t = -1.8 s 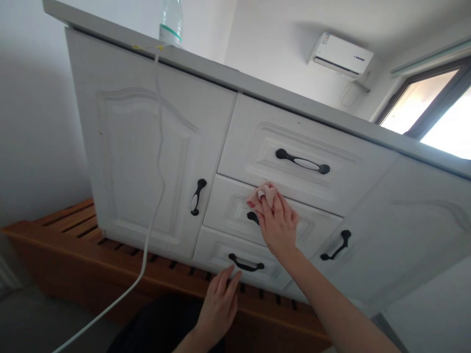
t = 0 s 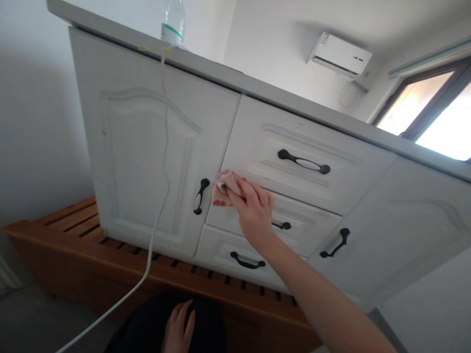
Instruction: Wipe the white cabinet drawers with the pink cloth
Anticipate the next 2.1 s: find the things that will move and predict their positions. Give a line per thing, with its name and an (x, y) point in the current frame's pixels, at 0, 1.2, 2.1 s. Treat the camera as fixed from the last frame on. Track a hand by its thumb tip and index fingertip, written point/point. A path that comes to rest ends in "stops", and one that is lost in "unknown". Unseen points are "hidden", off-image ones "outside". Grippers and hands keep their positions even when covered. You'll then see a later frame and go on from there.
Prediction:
pink cloth: (227, 188) hidden (302, 249)
left hand: (191, 314)/(192, 303) (181, 309)/(184, 309) (183, 313)/(184, 310)

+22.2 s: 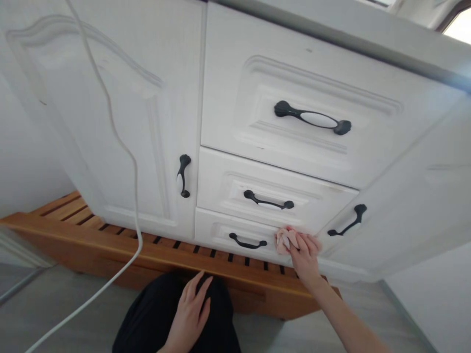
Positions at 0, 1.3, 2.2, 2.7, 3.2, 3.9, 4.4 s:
pink cloth: (291, 240) (262, 238) (199, 223) (226, 236) (243, 245) (268, 258) (184, 235)
left hand: (207, 298)/(212, 279) (197, 296)/(201, 281) stops
right hand: (291, 247)/(285, 240) (259, 244)/(252, 242) (198, 232)/(189, 221) (213, 247)/(203, 244) unknown

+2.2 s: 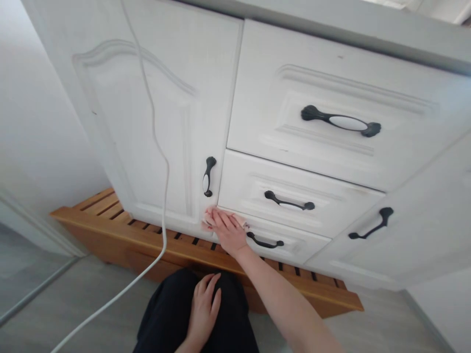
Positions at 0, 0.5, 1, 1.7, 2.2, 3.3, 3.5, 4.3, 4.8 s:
pink cloth: (219, 221) (244, 234) (260, 244) (285, 258) (205, 232) (310, 244) (307, 251) (301, 336) outside
left hand: (218, 291)/(220, 277) (216, 287)/(218, 274) (214, 289)/(216, 276) (216, 290)/(217, 276) (215, 289)/(216, 276) (216, 289)/(217, 276) (216, 290)/(216, 276) (274, 334)/(269, 307) outside/(298, 339)
right hand: (218, 229)/(211, 219) (231, 245)/(222, 241) unknown

